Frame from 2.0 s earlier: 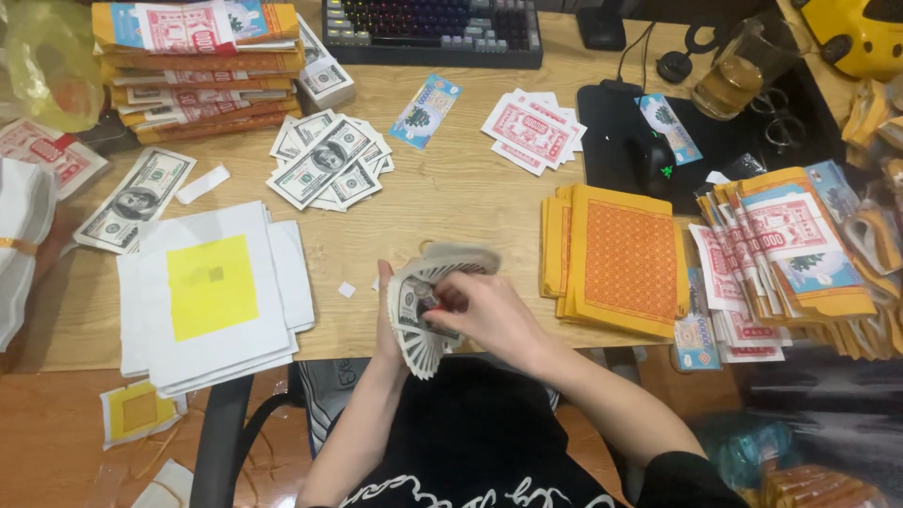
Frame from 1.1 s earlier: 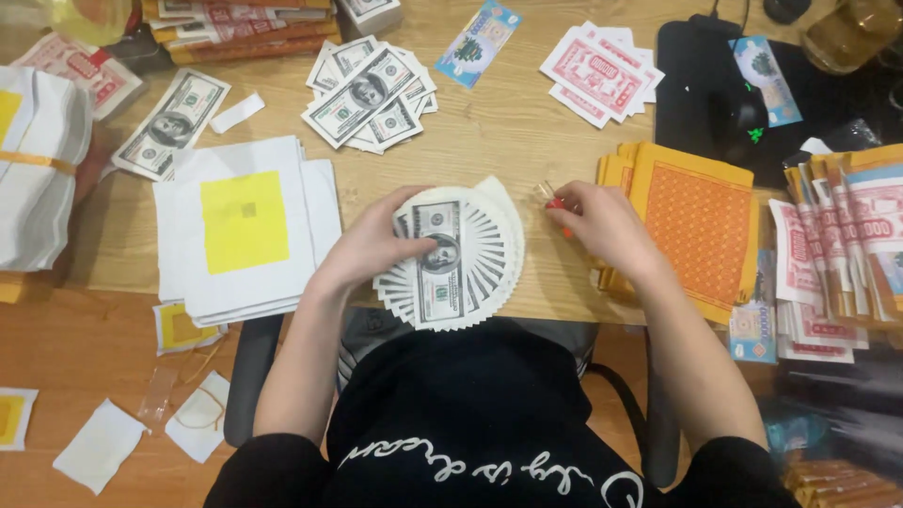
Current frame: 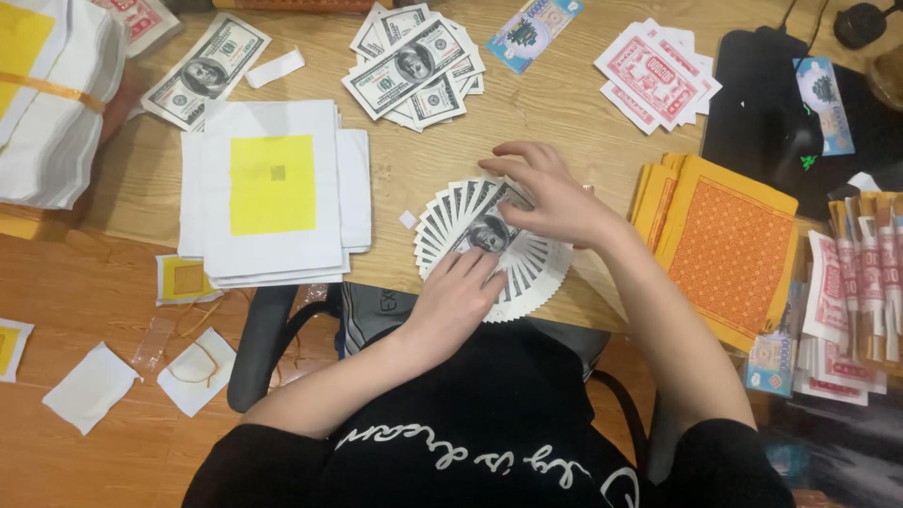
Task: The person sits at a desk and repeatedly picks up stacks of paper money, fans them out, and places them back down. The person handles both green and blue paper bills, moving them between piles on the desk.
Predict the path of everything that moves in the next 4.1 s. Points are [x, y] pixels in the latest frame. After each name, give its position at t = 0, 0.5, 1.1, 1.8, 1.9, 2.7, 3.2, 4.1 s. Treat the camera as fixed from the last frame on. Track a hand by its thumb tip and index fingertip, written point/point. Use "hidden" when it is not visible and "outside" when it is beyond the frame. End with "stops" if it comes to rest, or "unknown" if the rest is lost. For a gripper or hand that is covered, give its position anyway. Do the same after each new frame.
fanned stack of dollar bills: [491, 244] [488, 248] [487, 246] [497, 269] stops
small bunch of dollar bills: hidden hidden hidden [497, 234] [505, 232] [527, 227] [519, 203] [518, 221]
left hand: [489, 282]/[500, 276] [491, 290]/[499, 277] [490, 288]/[501, 276] [489, 261]/[468, 229] [489, 241]/[465, 187] [512, 248]/[539, 225] [536, 225]/[527, 206] [539, 244]/[552, 210]
right hand: [501, 210]/[485, 171] [457, 225]/[443, 186] [447, 209]/[443, 199] [526, 215]/[500, 171] [544, 215]/[517, 162] [554, 194]/[553, 128] [573, 185]/[549, 155] [580, 183]/[541, 131]

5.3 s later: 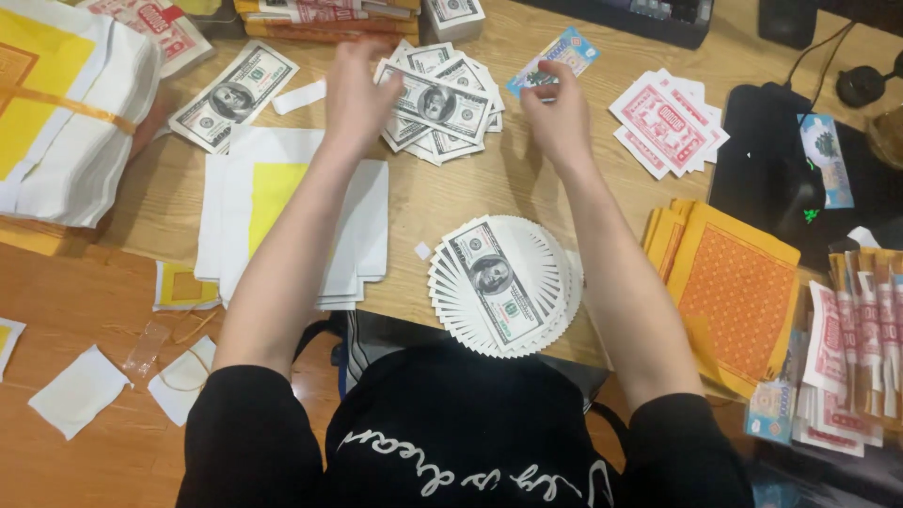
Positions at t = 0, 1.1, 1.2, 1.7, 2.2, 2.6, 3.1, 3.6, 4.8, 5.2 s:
fanned stack of dollar bills: [499, 284] [504, 283] [504, 283] [509, 276] [501, 278] [497, 281] [498, 284] [514, 311] stops
small bunch of dollar bills: hidden hidden hidden hidden hidden hidden hidden [513, 273] [513, 236] [420, 93]
left hand: [403, 78]/[393, 56] [526, 330]/[520, 300] [530, 334]/[519, 301] [531, 330]/[520, 302] [527, 326]/[518, 304] [525, 326]/[517, 302] [525, 330]/[518, 304] [512, 310]/[495, 272] [529, 222]/[549, 181] [418, 75]/[417, 61]
right hand: [525, 93]/[535, 70] [501, 240]/[516, 213] [505, 248]/[517, 224] [551, 245]/[561, 227] [507, 217]/[472, 206] [489, 207]/[451, 217] [485, 236]/[478, 231] [537, 245]/[508, 202] [561, 199]/[552, 167] [615, 187]/[614, 135]

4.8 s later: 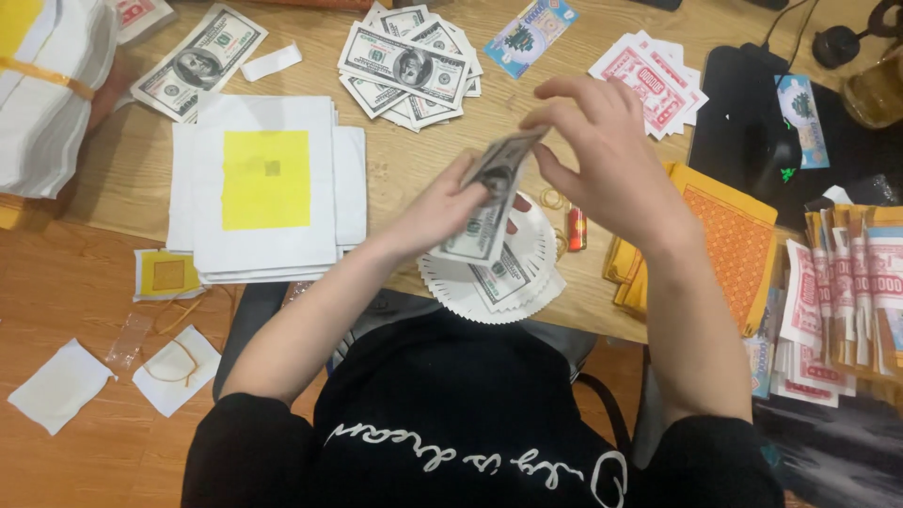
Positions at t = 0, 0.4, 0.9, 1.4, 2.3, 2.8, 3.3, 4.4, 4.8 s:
fanned stack of dollar bills: [492, 268] [492, 268] [478, 231] [471, 247] [475, 255] [478, 256] [485, 264] stops
small bunch of dollar bills: [490, 190] [394, 55] [400, 65] [400, 65] [400, 65] [400, 65] [400, 65] [400, 65] hidden
small bunch of dollar bills: hidden hidden hidden hidden hidden hidden [504, 220] [502, 160] [423, 74]
left hand: [505, 175]/[525, 136] [390, 36]/[389, 21] [511, 269]/[503, 272] [502, 274]/[502, 277] [504, 274]/[509, 272] [506, 278]/[509, 276] [503, 245]/[497, 190] [462, 186]/[471, 180] [376, 22]/[377, 5]
right hand: [537, 151]/[527, 117] [591, 138]/[589, 83] [518, 176]/[502, 146] [447, 208]/[411, 211] [434, 229]/[411, 241] [441, 235]/[437, 224] [519, 212]/[485, 163] [563, 134]/[559, 130] [469, 123]/[465, 136]

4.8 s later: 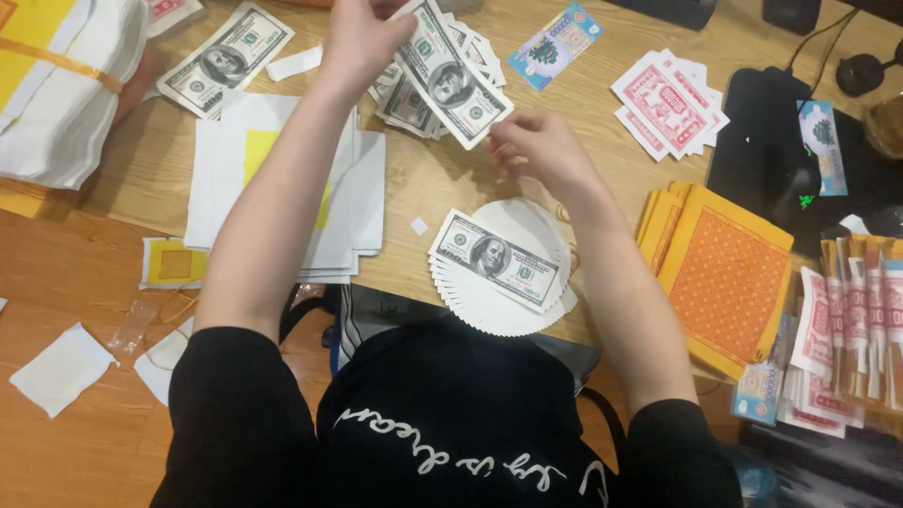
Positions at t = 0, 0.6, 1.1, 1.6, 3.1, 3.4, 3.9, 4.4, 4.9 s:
fanned stack of dollar bills: [499, 264] [494, 249] [499, 258] [531, 241] [530, 247] [532, 246] [543, 266] stops
small bunch of dollar bills: hidden hidden hidden hidden [529, 235] [530, 233] [557, 203] [547, 184] [445, 65]
left hand: [404, 24]/[406, 8] [525, 296]/[512, 285] [526, 309]/[514, 285] [548, 305]/[542, 272] [539, 304]/[540, 275] [541, 305]/[541, 274] [555, 226]/[563, 219] [538, 198]/[555, 191] [438, 55]/[442, 56]
right hand: [492, 131]/[487, 144] [494, 191]/[489, 184] [506, 240]/[504, 208] [549, 224]/[556, 175] [500, 206]/[498, 206] [527, 208]/[511, 174] [574, 174]/[566, 118] [621, 167]/[606, 113] [645, 167]/[639, 118]

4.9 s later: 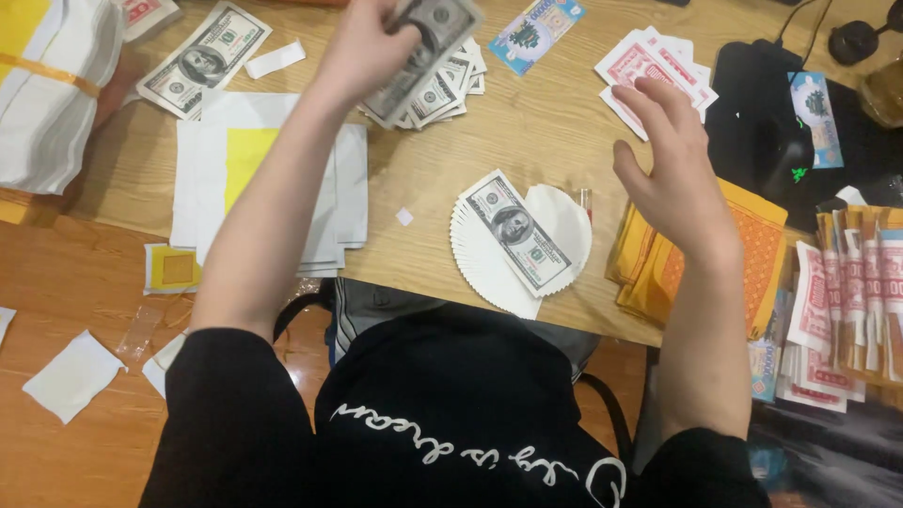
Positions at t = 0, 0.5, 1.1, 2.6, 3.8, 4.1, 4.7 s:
fanned stack of dollar bills: [518, 238] [518, 238] [516, 229] [509, 234] [526, 272] stops
small bunch of dollar bills: hidden hidden hidden [518, 227] [526, 181] [514, 178] [391, 70]
right hand: [621, 145]/[611, 95] [590, 166]/[583, 125] [516, 223]/[522, 203] [527, 187]/[486, 173] [579, 145]/[573, 96] [583, 159]/[556, 133] [591, 152]/[592, 85]

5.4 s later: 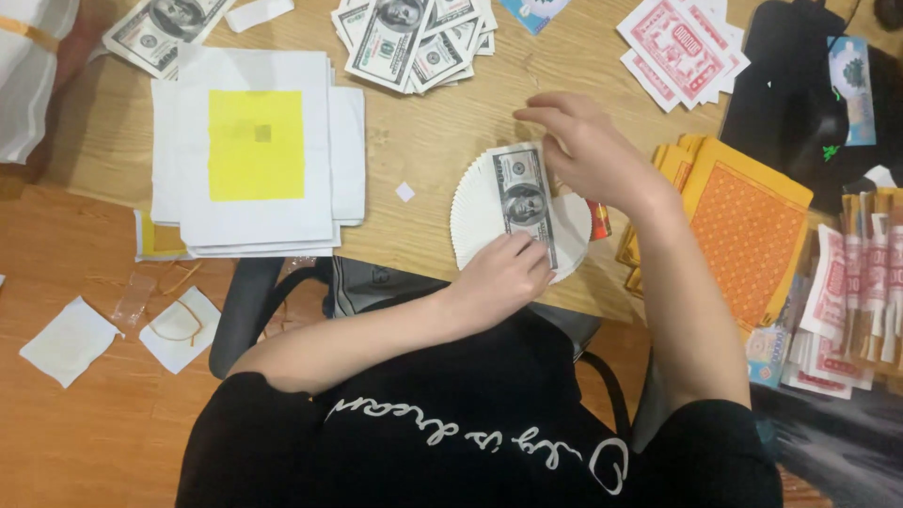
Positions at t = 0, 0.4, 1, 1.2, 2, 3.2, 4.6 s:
fanned stack of dollar bills: [521, 214] [517, 217] [517, 219] [517, 220] [583, 271] stops
small bunch of dollar bills: hidden hidden [524, 216] [524, 215] [561, 226] [544, 237] [407, 29]
left hand: [554, 266]/[530, 277] [543, 268]/[537, 268] [542, 270]/[538, 272] [543, 272]/[537, 273] [557, 219]/[549, 159] [566, 234]/[578, 231] outside
right hand: [550, 141]/[519, 116] [518, 166]/[473, 157] [507, 169]/[469, 170] [496, 175]/[474, 168] [582, 198]/[560, 149] [599, 198]/[601, 188] [605, 173]/[595, 155]

